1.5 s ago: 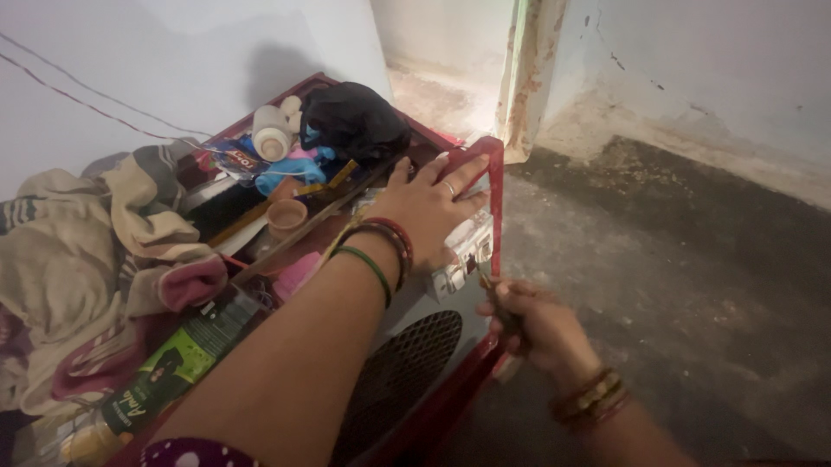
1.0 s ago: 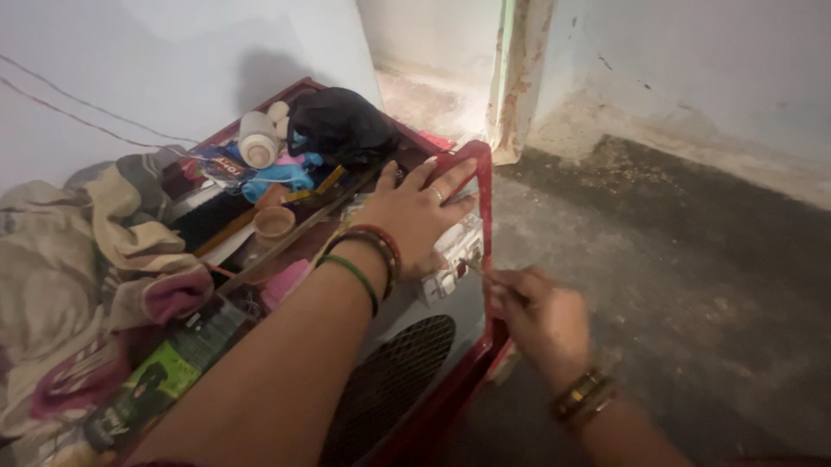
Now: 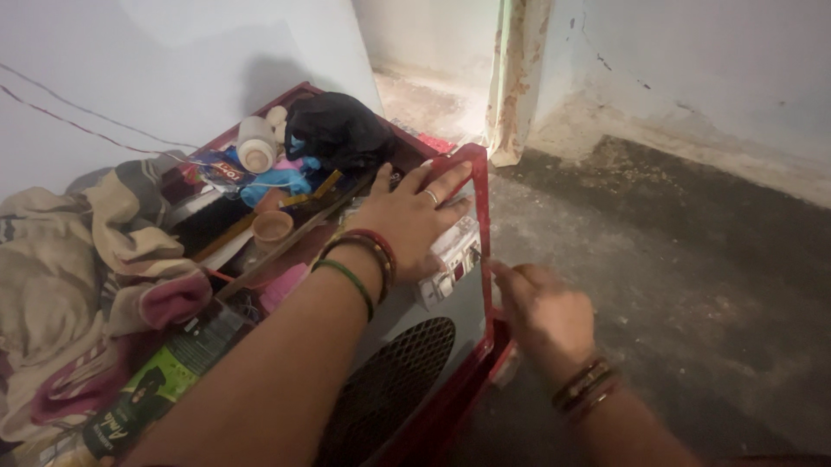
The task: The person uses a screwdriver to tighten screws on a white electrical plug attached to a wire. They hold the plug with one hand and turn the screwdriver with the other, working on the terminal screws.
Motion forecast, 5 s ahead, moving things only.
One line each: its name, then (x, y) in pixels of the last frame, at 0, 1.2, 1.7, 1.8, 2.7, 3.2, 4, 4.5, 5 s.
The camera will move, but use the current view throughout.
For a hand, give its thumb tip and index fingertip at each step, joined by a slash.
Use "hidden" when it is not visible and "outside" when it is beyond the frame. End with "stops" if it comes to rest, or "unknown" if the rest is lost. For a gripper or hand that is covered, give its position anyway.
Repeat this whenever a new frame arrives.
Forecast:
yellow tester screwdriver: (493, 266) (492, 264) (501, 284) (509, 270) (496, 286) (506, 290) (490, 292) (502, 281) (505, 286)
right hand: (503, 280)/(493, 261) (508, 277)/(496, 268) (499, 279)/(490, 272) (514, 280)/(511, 264) (496, 296)/(494, 287) (502, 295)/(497, 285) (490, 295)/(482, 283) (510, 289)/(507, 283) (507, 291)/(503, 277)

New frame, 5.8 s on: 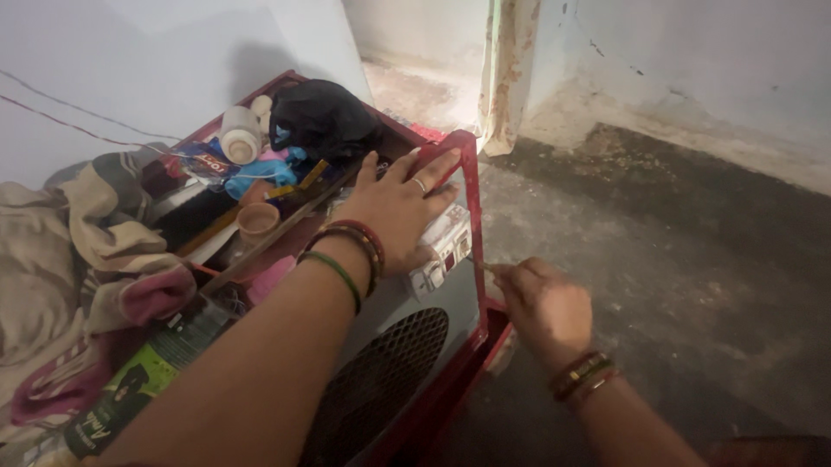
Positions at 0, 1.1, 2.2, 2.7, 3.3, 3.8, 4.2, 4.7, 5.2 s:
yellow tester screwdriver: (488, 267) (490, 279) (478, 282) (482, 290) (485, 292) (472, 273) (468, 272) (467, 271) (473, 294)
right hand: (504, 282)/(501, 273) (498, 273)/(487, 274) (488, 301)/(474, 281) (481, 302)/(478, 287) (481, 304)/(483, 294) (473, 285)/(468, 262) (468, 284)/(461, 266) (469, 287)/(469, 269) (476, 284)/(462, 278)

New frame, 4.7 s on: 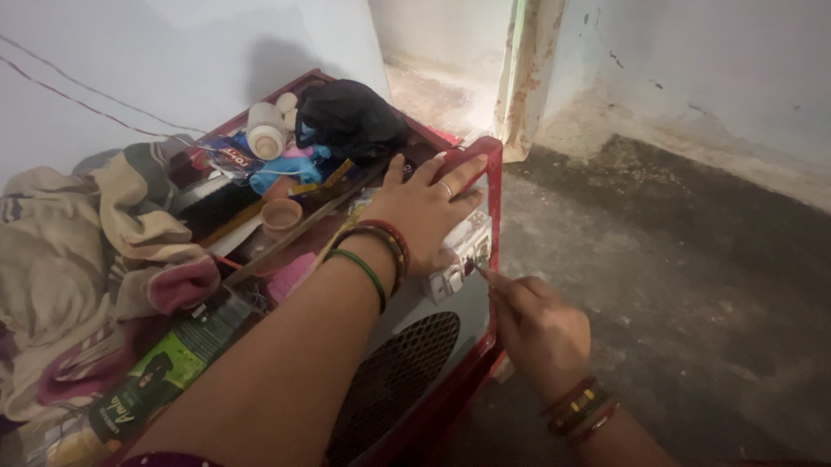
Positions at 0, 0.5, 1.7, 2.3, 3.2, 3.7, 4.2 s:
yellow tester screwdriver: (488, 276) (491, 300) (479, 225) (500, 253) (490, 301) (484, 299) (477, 288)
left hand: (446, 263)/(475, 195) (444, 264)/(473, 196) (421, 238)/(414, 154) (412, 278)/(429, 212) (425, 280)/(443, 198) (438, 274)/(454, 181) (446, 262)/(460, 173)
right hand: (489, 293)/(490, 275) (494, 290)/(479, 283) (469, 238)/(478, 204) (500, 272)/(509, 247) (490, 310)/(493, 291) (481, 306)/(482, 288) (483, 290)/(471, 284)

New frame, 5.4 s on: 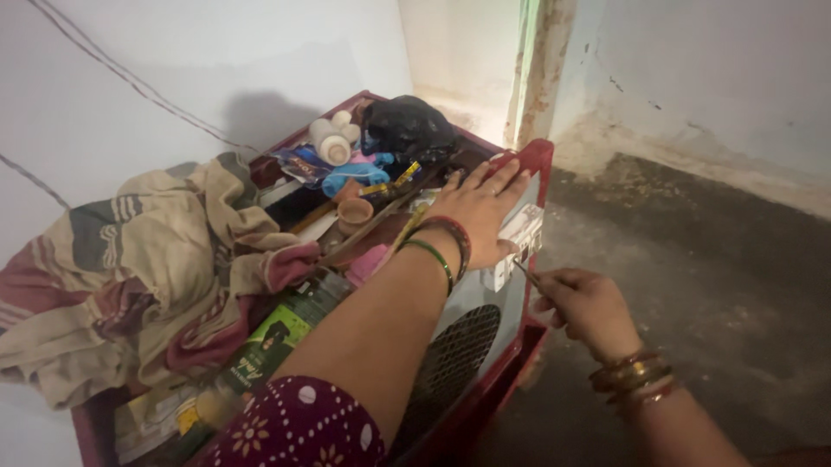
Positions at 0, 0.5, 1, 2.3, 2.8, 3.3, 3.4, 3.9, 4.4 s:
yellow tester screwdriver: (532, 279) (554, 273) (552, 272) (546, 298) (545, 273) (564, 234) (577, 242) (542, 192) (442, 142)
left hand: (509, 249)/(524, 171) (496, 239)/(522, 174) (497, 259)/(524, 174) (496, 260)/(523, 176) (494, 262)/(519, 179) (509, 251)/(518, 171) (516, 253)/(507, 171) (472, 205)/(442, 123) (392, 182)/(350, 81)
right hand: (543, 280)/(534, 282) (553, 279)/(561, 264) (550, 279)/(555, 264) (546, 278)/(534, 268) (547, 275)/(537, 267) (566, 249)/(570, 236) (570, 264)/(579, 236) (552, 225)/(546, 181) (447, 167)/(444, 124)

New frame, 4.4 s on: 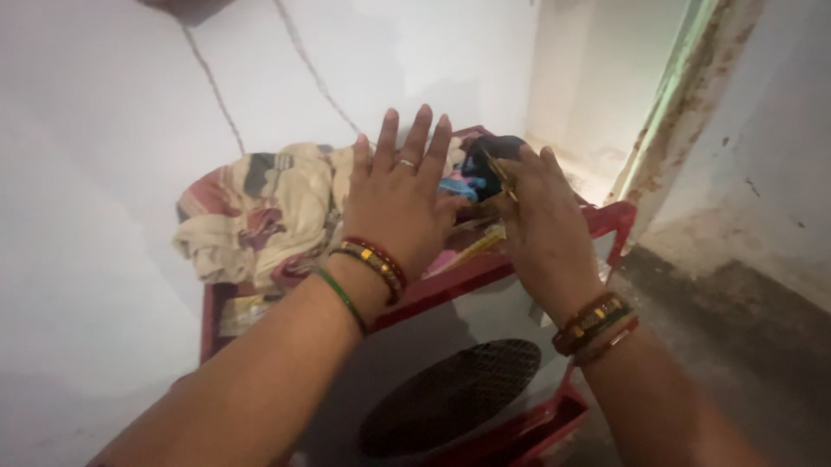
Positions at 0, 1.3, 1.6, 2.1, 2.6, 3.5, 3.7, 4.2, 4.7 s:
yellow tester screwdriver: (501, 176) (456, 99) (448, 113) (440, 101) (413, 137) (398, 164) (427, 173) (444, 177) (443, 189)
white electrical plug on twisted wire: hidden hidden hidden hidden hidden (352, 272) (389, 234) (405, 192) (412, 193)
left hand: (455, 199)/(442, 120) (396, 159)/(377, 64) (383, 158)/(361, 74) (380, 145)/(356, 73) (337, 168)/(385, 151) (339, 219)/(326, 223) (370, 191)/(369, 195) (364, 139)/(363, 138) (355, 127)/(342, 76)
right hand: (501, 197)/(506, 163) (467, 130)/(462, 91) (459, 140)/(449, 105) (438, 128)/(447, 102) (409, 161)/(415, 130) (390, 187)/(389, 173) (418, 198)/(414, 197) (434, 174)/(411, 172) (418, 206)/(412, 174)

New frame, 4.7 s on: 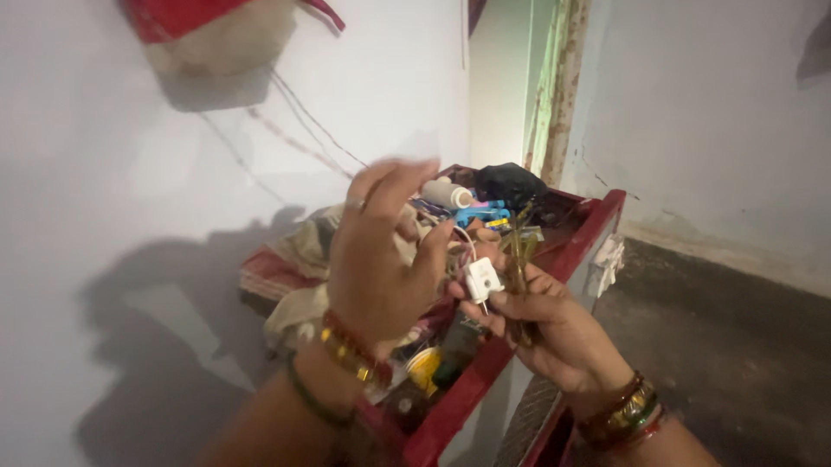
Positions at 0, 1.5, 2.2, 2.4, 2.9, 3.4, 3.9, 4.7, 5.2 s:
yellow tester screwdriver: (518, 272) (544, 289) (557, 321) (550, 324) (551, 328) (557, 322) (566, 331) (562, 338) (542, 319)
white electrical plug on twisted wire: (482, 279) (466, 268) (490, 286) (491, 289) (494, 291) (503, 283) (508, 285) (520, 295) (504, 288)
left hand: (444, 228)/(430, 176) (454, 276)/(453, 237) (474, 292)/(479, 240) (471, 295)/(488, 249) (467, 290)/(501, 260) (474, 278)/(512, 261) (485, 284)/(508, 266) (509, 311)/(533, 292) (493, 301)/(511, 285)
right hand: (497, 295)/(474, 257) (558, 307)/(543, 274) (570, 339)/(559, 304) (573, 347)/(560, 314) (588, 354)/(571, 329) (591, 354)/(583, 322) (590, 358)/(578, 321) (594, 350)/(575, 322) (596, 354)/(570, 327)

